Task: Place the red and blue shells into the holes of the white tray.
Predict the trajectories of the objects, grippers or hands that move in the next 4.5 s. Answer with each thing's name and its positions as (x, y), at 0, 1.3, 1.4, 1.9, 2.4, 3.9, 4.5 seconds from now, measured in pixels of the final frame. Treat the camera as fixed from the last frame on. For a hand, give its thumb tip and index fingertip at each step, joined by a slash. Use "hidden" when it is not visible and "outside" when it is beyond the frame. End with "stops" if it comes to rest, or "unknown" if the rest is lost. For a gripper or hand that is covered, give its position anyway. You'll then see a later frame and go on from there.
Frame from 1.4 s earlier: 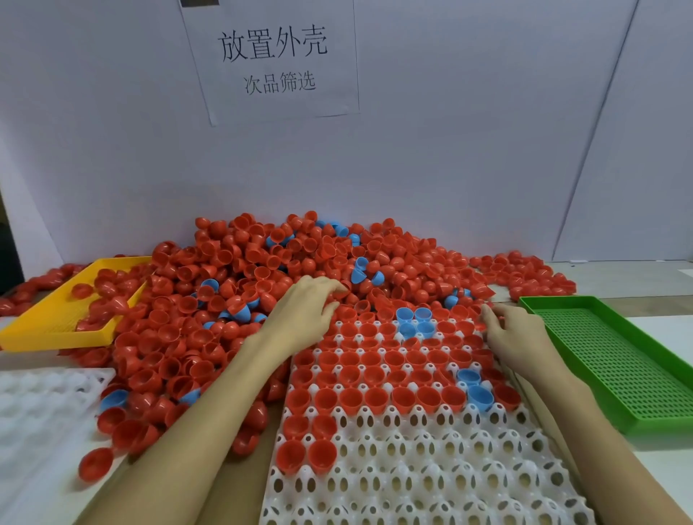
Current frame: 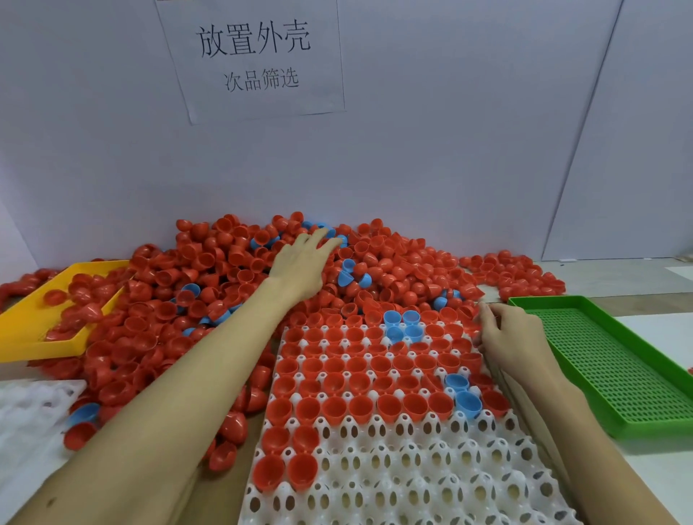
red two-cup plastic shell: hidden (315, 306) (340, 330) (348, 341) (337, 449) stops
left hand: (311, 264)/(335, 234) (321, 320)/(316, 292) (352, 351)/(335, 312) (346, 350)/(349, 319) (252, 322)/(258, 317) (265, 332)/(262, 318) (355, 381)/(360, 323)
right hand: (481, 302)/(477, 321) (466, 295)/(451, 299) (436, 311)/(422, 303) (372, 350)/(352, 341) (333, 448)/(321, 433) (438, 308)/(422, 320) (375, 362)/(355, 354)

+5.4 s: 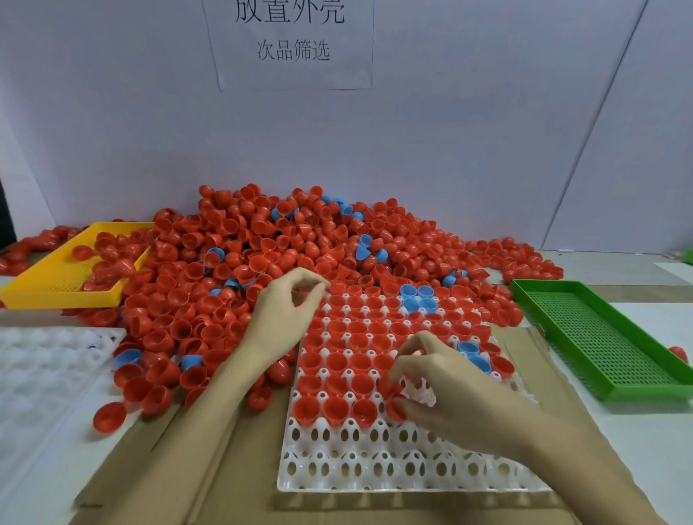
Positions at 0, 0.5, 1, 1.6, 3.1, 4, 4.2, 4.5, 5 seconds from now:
red two-cup plastic shell: hidden hidden hidden (333, 273) (420, 400) stops
left hand: (320, 285)/(327, 285) (296, 300)/(301, 293) (303, 274)/(315, 250) (333, 280)/(330, 261) (344, 294)/(347, 304) (320, 261)/(322, 253) (324, 270)/(336, 244) (321, 273)/(321, 257) (301, 267)/(302, 263)
right hand: (386, 400)/(379, 387) (432, 272)/(422, 282) (453, 278)/(442, 288) (445, 283)/(434, 289) (423, 396)/(417, 385) (426, 309)/(424, 331) (430, 303)/(426, 326) (427, 305)/(424, 327) (437, 292)/(430, 318)

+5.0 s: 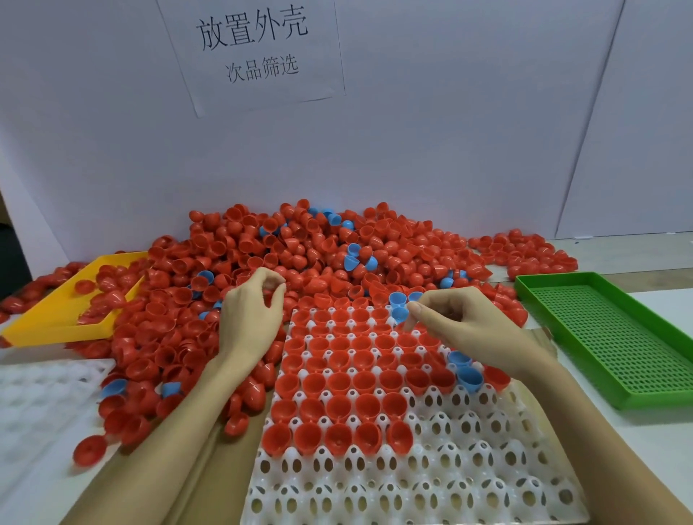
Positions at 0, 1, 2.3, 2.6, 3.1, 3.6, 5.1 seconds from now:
red two-cup plastic shell: hidden (326, 277) (420, 342) (420, 380) (427, 420) stops
red two-cup plastic shell: hidden hidden hidden hidden hidden (367, 340) (383, 339)
left hand: (280, 285)/(281, 280) (318, 293)/(318, 276) (336, 323)/(349, 324) (339, 325)/(350, 317) (345, 339)/(362, 315) (370, 359)/(372, 310) (394, 370)/(380, 302)
right hand: (411, 301)/(407, 330) (412, 301)/(407, 324) (420, 359)/(395, 330) (429, 388)/(405, 360) (424, 415)/(399, 374) (391, 333)/(394, 324) (385, 331)/(386, 336)

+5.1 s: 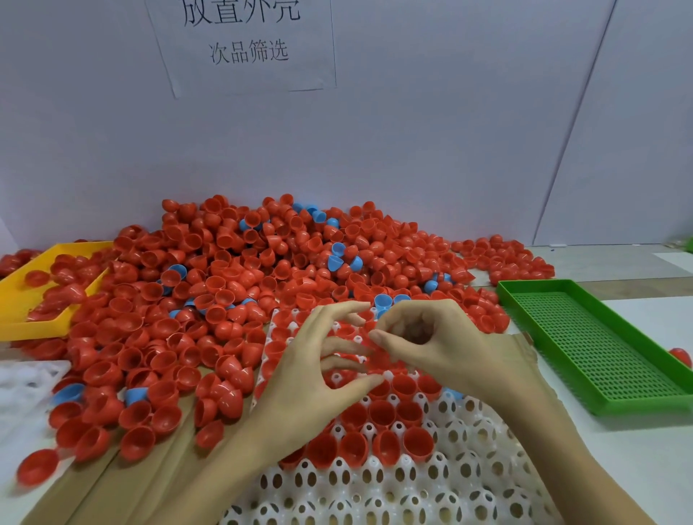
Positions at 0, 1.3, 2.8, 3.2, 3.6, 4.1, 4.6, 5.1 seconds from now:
red two-cup plastic shell: (374, 344) (445, 430) stops
red two-cup plastic shell: hidden hidden (421, 262) (370, 333) (365, 340) (470, 405) (471, 430) (470, 429)
left hand: (383, 377)/(370, 306) (277, 321)/(269, 318) (277, 314)/(278, 315) (358, 346)/(362, 312) (348, 332)/(350, 314) (303, 309)/(309, 307) (282, 320)/(275, 316) (290, 319)/(289, 321)
right hand: (374, 336)/(375, 341) (436, 432)/(436, 425) (418, 255)/(411, 251) (369, 316)/(358, 314) (367, 337)/(356, 335) (473, 402)/(467, 397) (457, 416)/(460, 414) (435, 269)/(420, 247)

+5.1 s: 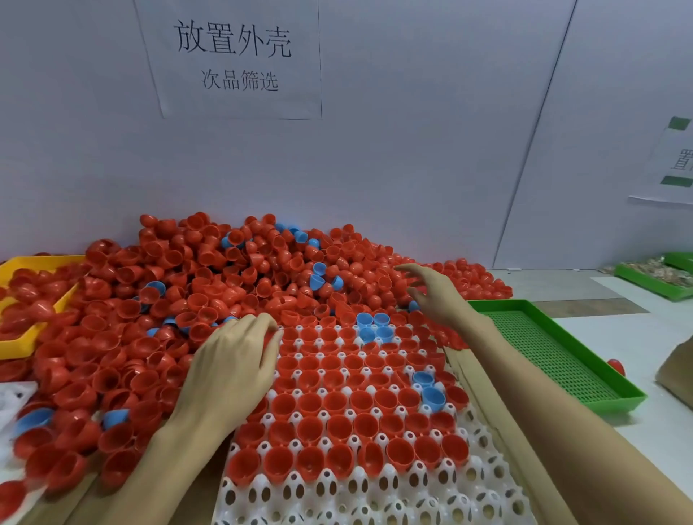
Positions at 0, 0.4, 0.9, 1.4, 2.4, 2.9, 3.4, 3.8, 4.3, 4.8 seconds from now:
red two-cup plastic shell: hidden (383, 278) (347, 348) (340, 342) (339, 364) (348, 356) (457, 399) (476, 437) (473, 427) (470, 427)
left hand: (280, 336)/(279, 337) (275, 329)/(275, 319) (348, 357)/(337, 314) (338, 348)/(341, 326) (334, 339)/(346, 333) (343, 343)/(361, 332) (272, 304)/(294, 318) (256, 320)/(254, 331) (266, 327)/(253, 328) (257, 322)/(252, 324)
right hand: (410, 288)/(397, 268) (381, 280)/(378, 273) (367, 337)/(344, 337) (374, 341)/(346, 325) (349, 360)/(342, 350) (358, 350)/(353, 341) (467, 399)/(464, 382) (477, 440)/(463, 431) (471, 425)/(460, 413) (436, 309)/(417, 286)

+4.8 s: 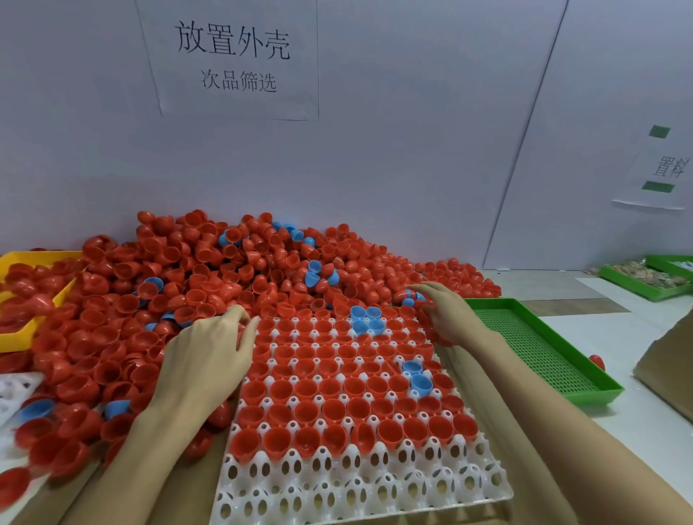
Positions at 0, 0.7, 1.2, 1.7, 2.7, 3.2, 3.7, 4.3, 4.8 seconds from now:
red two-cup plastic shell: hidden (426, 297) (356, 323) (341, 347) (313, 372) (236, 500) stops
left hand: (256, 317)/(250, 319) (257, 320)/(251, 327) (340, 354)/(343, 313) (332, 333)/(324, 355) (321, 324)/(325, 334) (254, 297)/(271, 332) (226, 322)/(230, 307) (203, 327)/(215, 312) (262, 312)/(264, 302)
right hand: (428, 306)/(410, 284) (430, 293)/(430, 287) (364, 318)/(353, 341) (353, 356)/(335, 339) (324, 370)/(317, 362) (240, 495)/(255, 489) (313, 355)/(322, 366) (389, 300)/(379, 315) (380, 312)/(370, 321)

